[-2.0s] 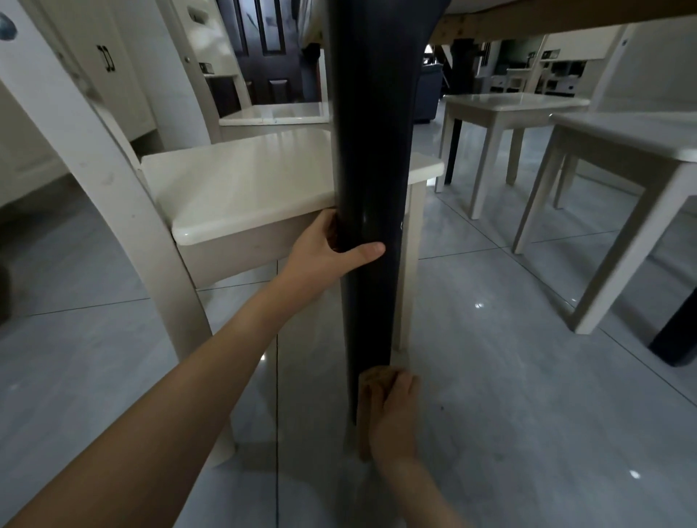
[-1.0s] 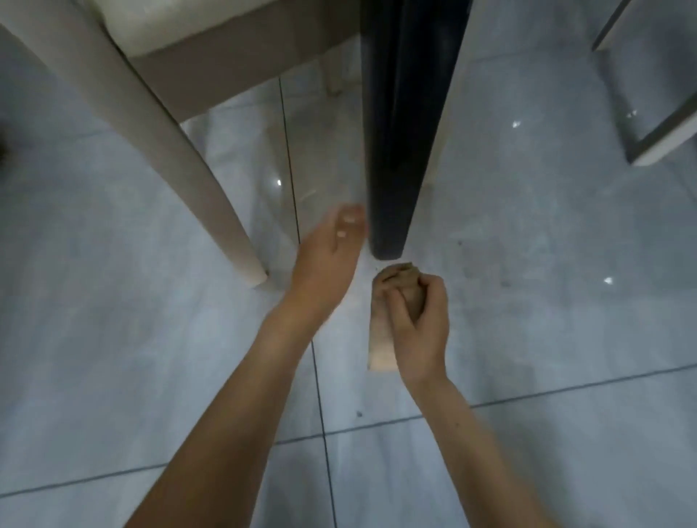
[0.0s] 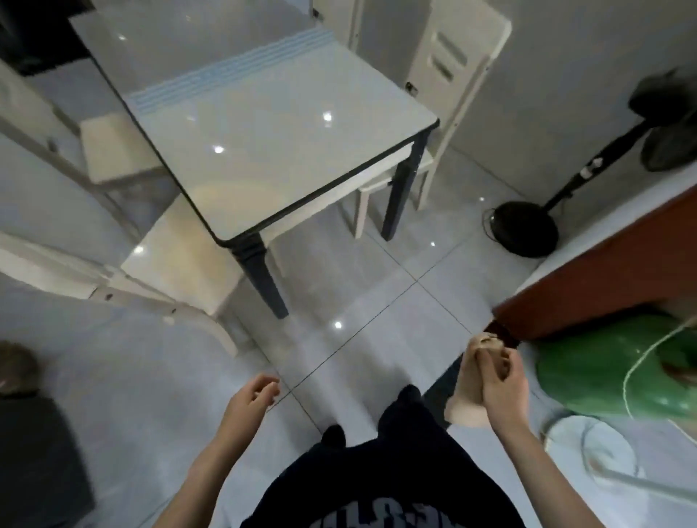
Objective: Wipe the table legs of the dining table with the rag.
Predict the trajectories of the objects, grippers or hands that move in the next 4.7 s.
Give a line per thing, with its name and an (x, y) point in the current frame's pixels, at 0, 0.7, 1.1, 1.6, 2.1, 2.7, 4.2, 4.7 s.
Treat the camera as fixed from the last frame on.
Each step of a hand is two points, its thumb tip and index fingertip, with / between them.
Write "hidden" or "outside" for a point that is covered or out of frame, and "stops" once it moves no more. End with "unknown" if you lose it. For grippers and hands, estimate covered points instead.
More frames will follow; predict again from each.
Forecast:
tan cloth rag: (473, 379) (616, 361) (613, 270) (589, 167) (494, 139) (430, 164) (420, 157) (424, 156)
left hand: (276, 386)/(283, 388) (424, 322)/(431, 326) (444, 270)/(450, 273) (471, 152)/(475, 156) (444, 165)/(444, 172) (414, 166)/(406, 160) (410, 171)/(407, 163) (406, 168)/(405, 162)
right hand: (479, 351)/(486, 352) (637, 335)/(637, 342) (619, 246)/(619, 254) (592, 147)/(592, 153) (488, 130)/(490, 128) (429, 157)/(432, 153) (417, 154)/(426, 149) (420, 151)/(428, 151)

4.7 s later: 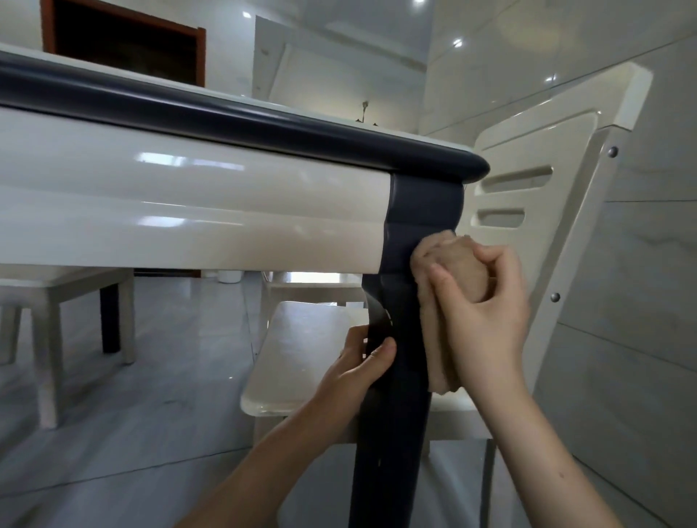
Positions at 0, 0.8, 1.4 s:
tan cloth rag: (446, 285) (423, 407) (406, 518)
right hand: (432, 265)/(461, 263) (414, 397)/(431, 390) (401, 503)/(410, 497)

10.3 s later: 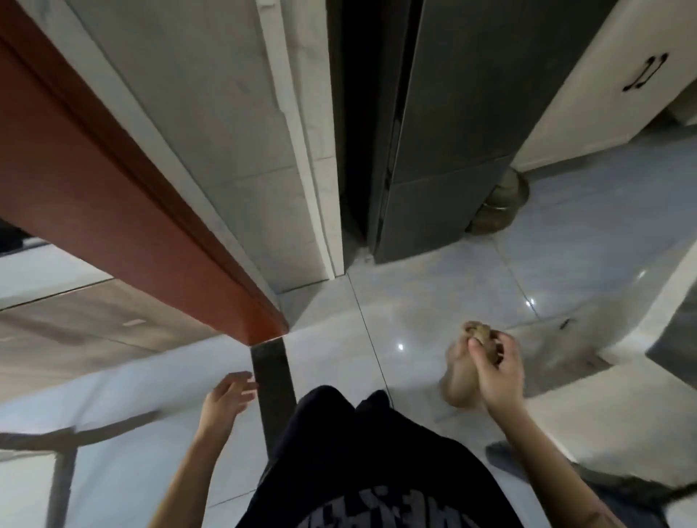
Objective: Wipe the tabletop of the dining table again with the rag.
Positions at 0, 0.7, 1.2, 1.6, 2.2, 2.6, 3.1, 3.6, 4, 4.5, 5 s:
tan cloth rag: (466, 365) (507, 268) (586, 242) (676, 181) outside outside outside outside outside outside outside
left hand: (241, 378)/(253, 379) (374, 169)/(381, 172) (486, 146)/(492, 149) (570, 117)/(575, 123) outside outside outside outside outside outside outside
right hand: (470, 341)/(483, 336) (526, 256)/(542, 263) (600, 236)/(618, 241) (689, 174)/outside outside outside outside outside outside outside outside

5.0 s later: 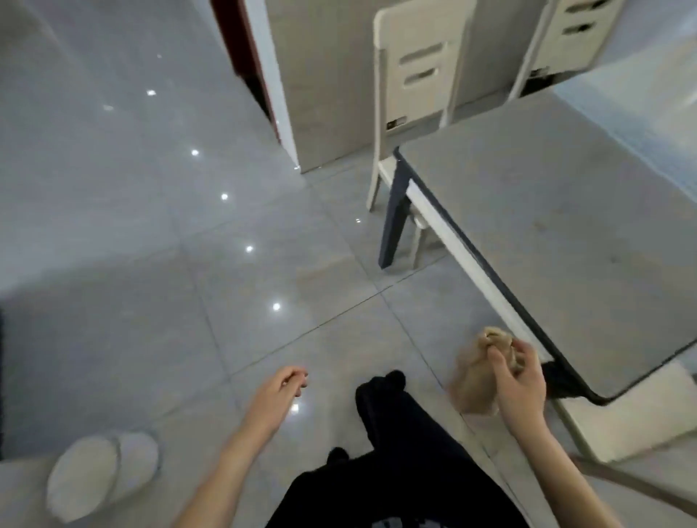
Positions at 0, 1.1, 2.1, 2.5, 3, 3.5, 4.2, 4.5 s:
tan cloth rag: (480, 370) (609, 327) (648, 317) (604, 296) (656, 243) outside (683, 214) (613, 246)
left hand: (299, 382)/(311, 381) (553, 273)/(571, 273) (548, 273)/(575, 272) (547, 272)/(573, 272) stops
right hand: (490, 352)/(498, 345) (607, 324)/(623, 329) (650, 314)/(660, 320) (602, 291)/(610, 290) (649, 238)/(661, 244) outside (678, 209)/(693, 214) (611, 245)/(619, 242)

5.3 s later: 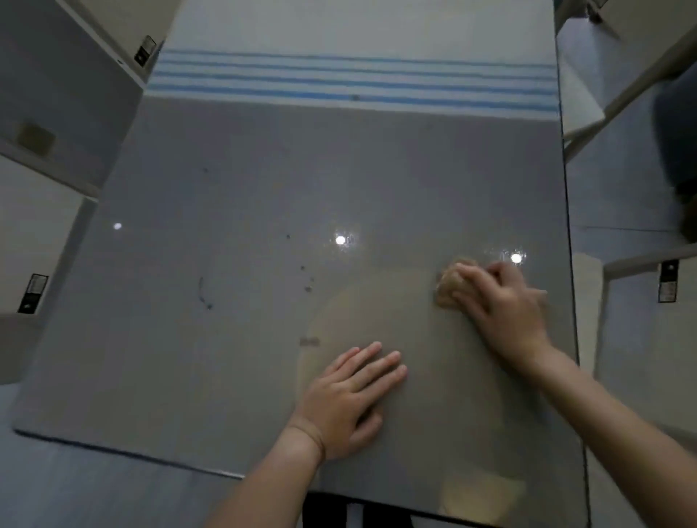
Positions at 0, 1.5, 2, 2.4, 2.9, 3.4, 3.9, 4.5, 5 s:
tan cloth rag: (460, 283) (350, 237) (340, 205) (292, 308) (284, 271) (291, 204) (308, 131) (260, 175) (274, 209)
left hand: (376, 411)/(400, 364) (240, 397)/(257, 358) (241, 399)/(258, 359) (242, 402)/(259, 360) (243, 402)/(259, 357) (244, 402)/(259, 357) (247, 405)/(262, 359) (243, 398)/(259, 356) (241, 399)/(258, 356)
right hand: (457, 291)/(459, 269) (329, 237)/(347, 225) (324, 212)/(341, 197) (277, 321)/(288, 295) (264, 273)/(285, 257) (274, 207)/(296, 196) (290, 130)/(316, 120) (242, 174)/(265, 163) (258, 215)/(277, 201)

